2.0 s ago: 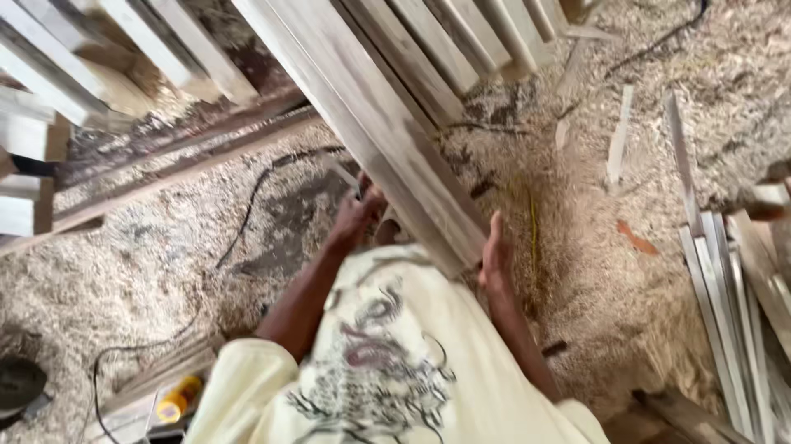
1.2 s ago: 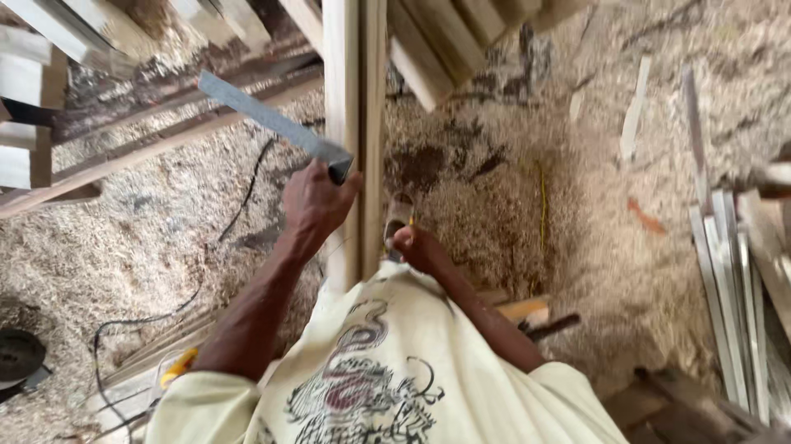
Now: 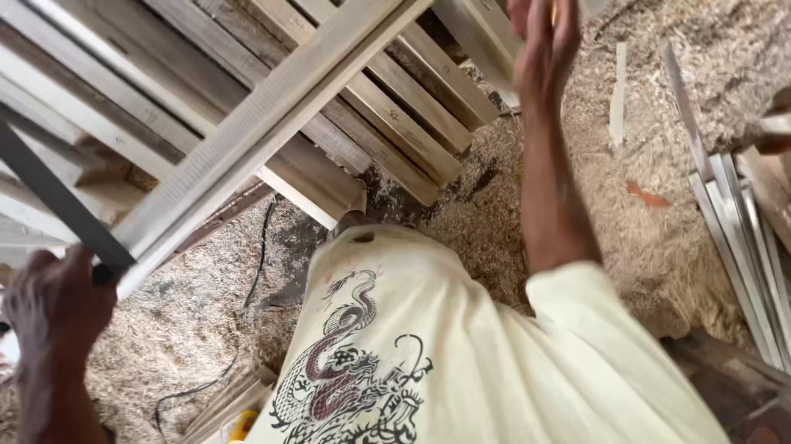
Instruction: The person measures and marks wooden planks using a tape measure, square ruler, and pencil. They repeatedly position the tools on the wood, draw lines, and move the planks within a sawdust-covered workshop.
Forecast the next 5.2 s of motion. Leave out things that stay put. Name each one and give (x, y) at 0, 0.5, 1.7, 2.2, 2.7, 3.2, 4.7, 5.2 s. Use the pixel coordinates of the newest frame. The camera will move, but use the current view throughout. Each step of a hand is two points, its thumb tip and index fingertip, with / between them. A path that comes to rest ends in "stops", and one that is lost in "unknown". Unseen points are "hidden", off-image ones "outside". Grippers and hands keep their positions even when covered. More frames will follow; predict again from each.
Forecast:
long pale rebated wooden plank: (278, 109) (323, 116) (306, 183) (314, 166) (326, 154) (330, 156) (434, 177) (420, 186)
metal try square: (62, 203) (30, 178) (519, 143) (504, 136) (514, 130) (532, 126) (565, 182) (546, 191)
yellow pencil: hidden hidden (554, 207) (546, 203) (558, 161) (560, 141) (674, 213) (618, 188)
left hand: (112, 267)/(95, 258) (53, 225)/(49, 214) (491, 177)/(501, 152) (478, 173)/(487, 154) (479, 173)/(490, 153) (491, 177)/(504, 151) (555, 219)/(559, 192) (524, 226)/(549, 204)

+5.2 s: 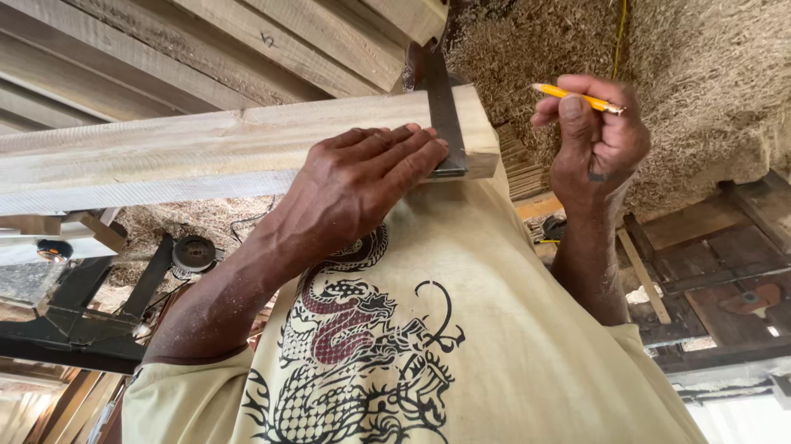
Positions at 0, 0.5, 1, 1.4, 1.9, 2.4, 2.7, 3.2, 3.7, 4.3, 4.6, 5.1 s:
long pale rebated wooden plank: (216, 154) (213, 151) (214, 155) (209, 157) (234, 162) (224, 164) (208, 186) (213, 83) (185, 48) (167, 92) (180, 81) (120, 144)
metal try square: (442, 117) (442, 119) (443, 119) (439, 118) (444, 122) (444, 118) (431, 144) (20, 279) (174, 321) (456, 171) (553, 160) (418, 104)
yellow pencil: (577, 99) (544, 79) (519, 121) (464, 68) (476, 61) (543, 135) (638, 109) hidden hidden hidden hidden (468, 181)
left hand: (403, 173)/(437, 144) (409, 177)/(433, 142) (412, 170)/(441, 144) (415, 164)/(437, 140) (420, 173)/(434, 143) (423, 159)/(449, 142) (385, 181)/(405, 167) (70, 348)/(68, 300) (181, 313)/(167, 310) (322, 144)/(303, 103) (293, 83)/(292, 62) (302, 117)/(301, 56)
right hand: (569, 97)/(564, 87) (533, 76)/(527, 70) (484, 114)/(489, 121) (459, 73)/(461, 77) (466, 71)/(469, 71) (522, 160)/(509, 156) (609, 99)/(594, 97) (490, 117)/(497, 82) (509, 105)/(527, 67) (459, 232)/(451, 227) (493, 247)/(506, 215) (434, 184)/(464, 157)

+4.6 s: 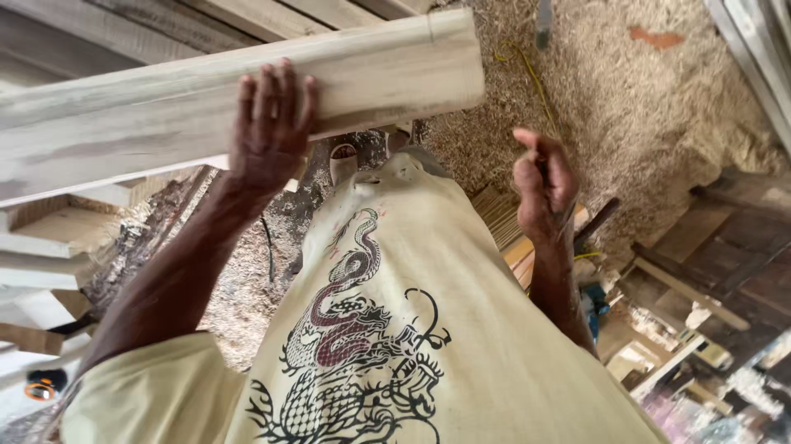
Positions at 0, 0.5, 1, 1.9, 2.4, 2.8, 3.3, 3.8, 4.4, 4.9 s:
long pale rebated wooden plank: (210, 109) (149, 82) (190, 98) (178, 103) (150, 101) (146, 99) (158, 86) (244, 99) (259, 107) (293, 144)
metal try square: (541, 49) (417, 42) (443, 80) (436, 83) (407, 66) (416, 63) (443, 62) (535, 42) (480, 68) (461, 69)
yellow pencil: hidden (478, 109) (494, 102) (527, 88) (449, 55) (454, 43) (496, 108) (573, 90) outside outside
left hand: (304, 108)/(305, 74) (327, 53)/(321, 3) (409, 29)/(385, 38) (413, 35)/(388, 42) (401, 37)/(381, 41) (406, 34)/(384, 36) (384, 71)/(355, 24) (448, 121)/(421, 41) (440, 68)/(442, 60) (416, 90)/(435, 84)
right hand: (525, 163)/(523, 139) (449, 114)/(466, 93) (569, 109)/(560, 113) (544, 96)/(541, 98) (461, 60)/(456, 62) (466, 48)/(462, 51) (520, 119)/(508, 118) (581, 116)/(579, 121) outside outside/(541, 5)

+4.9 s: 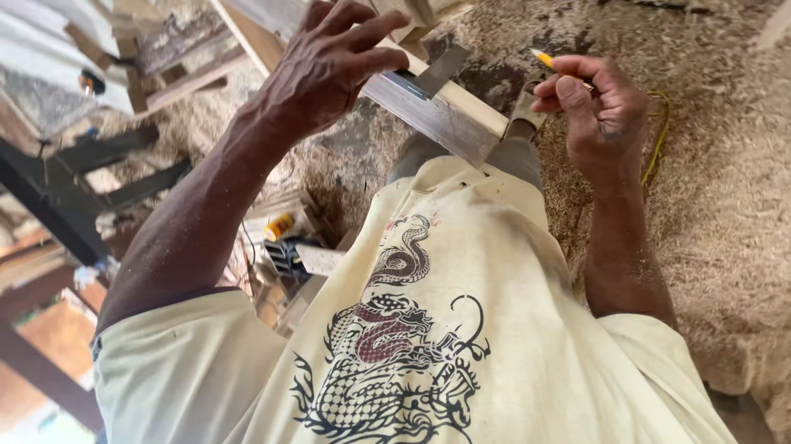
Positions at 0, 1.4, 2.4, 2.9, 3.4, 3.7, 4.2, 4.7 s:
long pale rebated wooden plank: (303, 31) (325, 81) (292, 58) (316, 36) outside outside (295, 14) (294, 17)
metal try square: (435, 74) (423, 48) (462, 68) (365, 100) (289, 58) (415, 88) (435, 93) (435, 90)
yellow pencil: (556, 65) (447, 109) hidden hidden (552, 175) (567, 157) (521, 139) (472, 134)
left hand: (378, 62)/(398, 69) (362, 108)/(386, 88) (393, 122)/(397, 117) (345, 138)/(343, 121) (319, 92)/(323, 85) (395, 128)/(416, 116) (426, 142)/(449, 110) (421, 143)/(451, 112)
right hand: (565, 78)/(557, 72) (469, 92)/(459, 95) (498, 124)/(470, 146) (541, 57)/(543, 54) (550, 182)/(555, 175) (581, 168)/(580, 156) (525, 156)/(524, 151) (474, 145)/(477, 128)

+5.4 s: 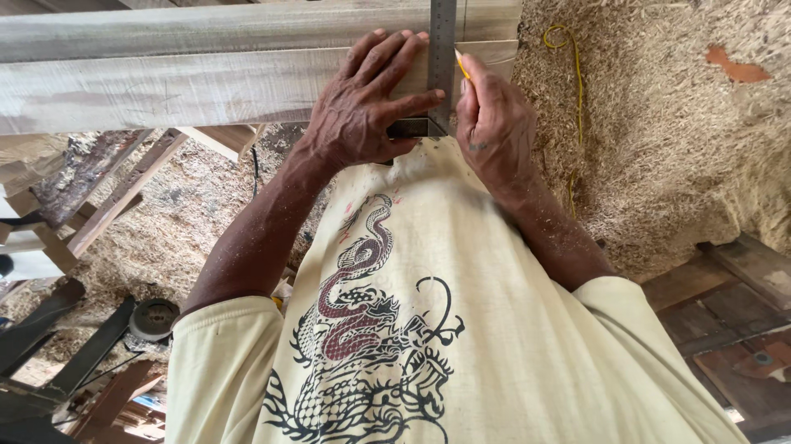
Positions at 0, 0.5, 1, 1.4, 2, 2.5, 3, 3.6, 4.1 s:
long pale rebated wooden plank: (229, 68) (235, 73) (230, 63) (217, 55) (173, 45) (132, 42) (191, 68) (130, 187) outside
metal try square: (441, 68) (443, 74) (451, 59) (422, 62) outside outside stops
yellow pencil: (463, 68) (466, 91) (469, 64) (629, 48) hidden hidden hidden hidden (171, 271)
left hand: (411, 142)/(439, 99) (413, 143)/(440, 103) (426, 139)/(447, 95) (388, 110)/(386, 97) (207, 51)/(152, 37) (51, 1)/outside (27, 83)/(75, 69) (44, 229)/(108, 190) (22, 232)/(7, 236)
right hand: (472, 77)/(471, 54) (470, 109)/(463, 91) (466, 87)/(463, 62) (616, 78)/(598, 68) outside outside (551, 49)/(564, 39) (405, 179)/(434, 158) (29, 217)/(96, 186)

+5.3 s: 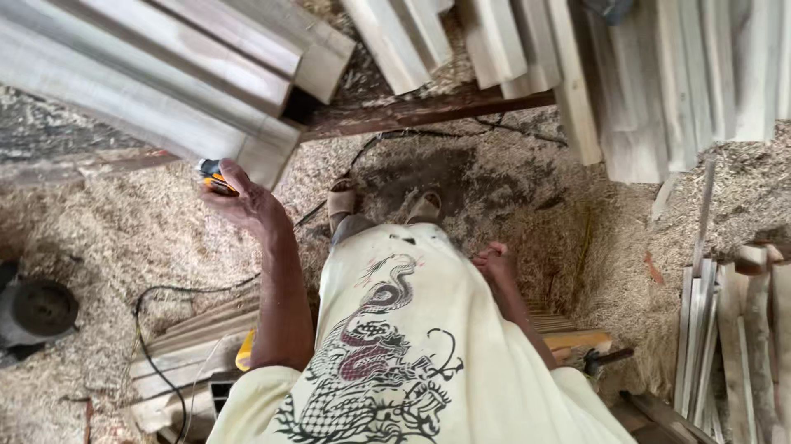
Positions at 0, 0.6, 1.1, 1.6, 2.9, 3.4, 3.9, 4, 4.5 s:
orange and black tape measure: (219, 179) (471, 159) (674, 107) (662, 84) (687, 86) (687, 86) hidden hidden hidden
left hand: (217, 154)/(214, 165) (477, 167)/(461, 132) (654, 113)/(689, 80) (642, 102)/(664, 59) (659, 203)/(636, 210) (758, 103)/(740, 112) (787, 86)/(765, 96) outside/(775, 115) outside/(785, 144)
right hand: (485, 239)/(487, 234) (514, 287)/(510, 289) (495, 307)/(488, 310) (558, 288)/(546, 292) (743, 228)/(733, 234) outside outside outside outside

